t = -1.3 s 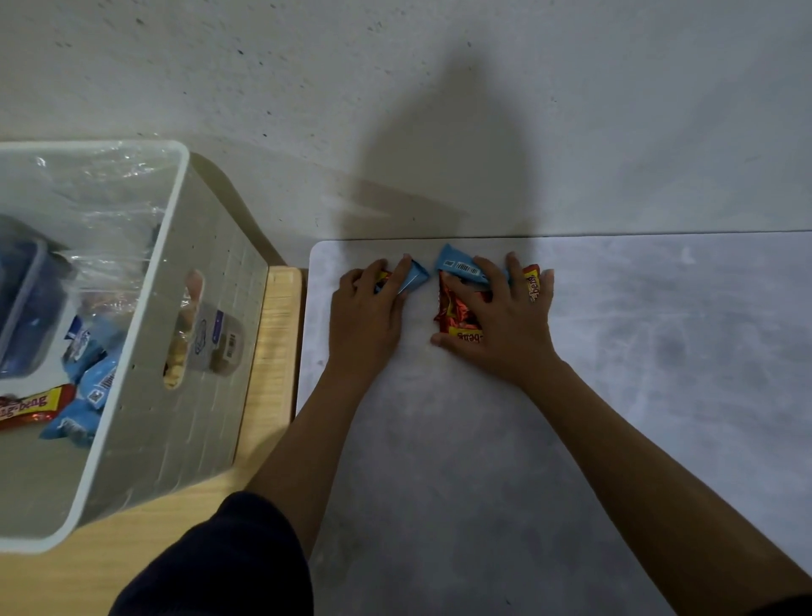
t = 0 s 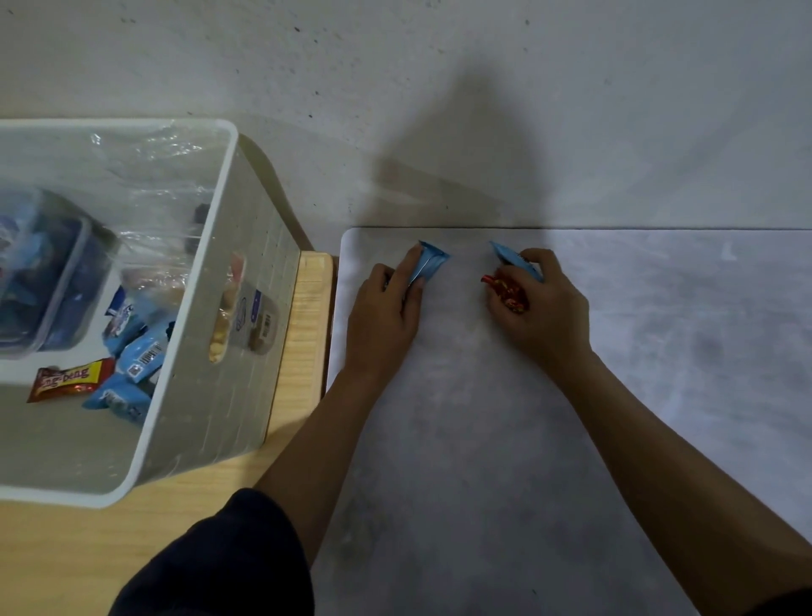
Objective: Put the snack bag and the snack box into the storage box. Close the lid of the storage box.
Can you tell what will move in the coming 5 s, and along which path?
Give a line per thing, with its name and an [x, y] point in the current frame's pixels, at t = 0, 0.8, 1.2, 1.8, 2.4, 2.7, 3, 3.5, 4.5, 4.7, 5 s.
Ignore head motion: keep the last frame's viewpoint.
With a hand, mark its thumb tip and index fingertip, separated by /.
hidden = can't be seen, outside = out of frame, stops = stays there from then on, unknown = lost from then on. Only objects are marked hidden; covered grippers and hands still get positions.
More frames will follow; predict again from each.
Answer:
blue snack packet: [426, 264] [381, 240] outside outside hidden hidden hidden hidden hidden hidden hidden
bunch of red and blue snack packets: [511, 279] [558, 335] outside outside hidden hidden hidden hidden hidden hidden hidden
white perforated storage box lid: hidden outside outside outside outside outside outside [60, 372] outside [27, 202] [192, 243]
left hand: [417, 278]/[413, 243] [371, 253]/[348, 151] outside outside outside outside outside outside outside outside outside
right hand: [487, 288]/[498, 271] [509, 332]/[531, 314] outside outside outside outside outside outside outside outside outside/[41, 437]

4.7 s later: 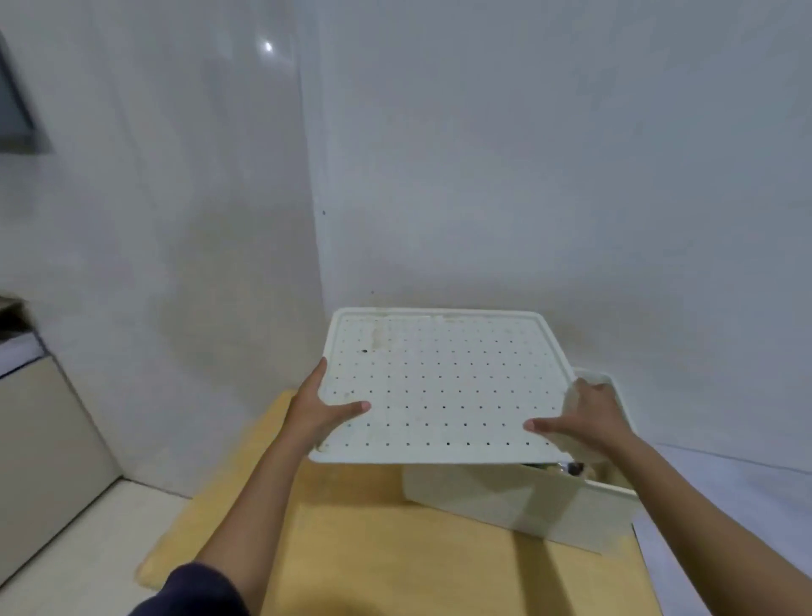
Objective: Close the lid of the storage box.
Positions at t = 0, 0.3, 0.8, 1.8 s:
white perforated storage box lid: [444, 385] [511, 424] [513, 439] [518, 432]
left hand: [371, 403]/[325, 359] [445, 421]/[405, 374] [448, 424]/[412, 384] [477, 419]/[465, 391]
right hand: [522, 429]/[567, 394] [603, 478]/[651, 454] [585, 463]/[642, 450] [563, 432]/[569, 424]

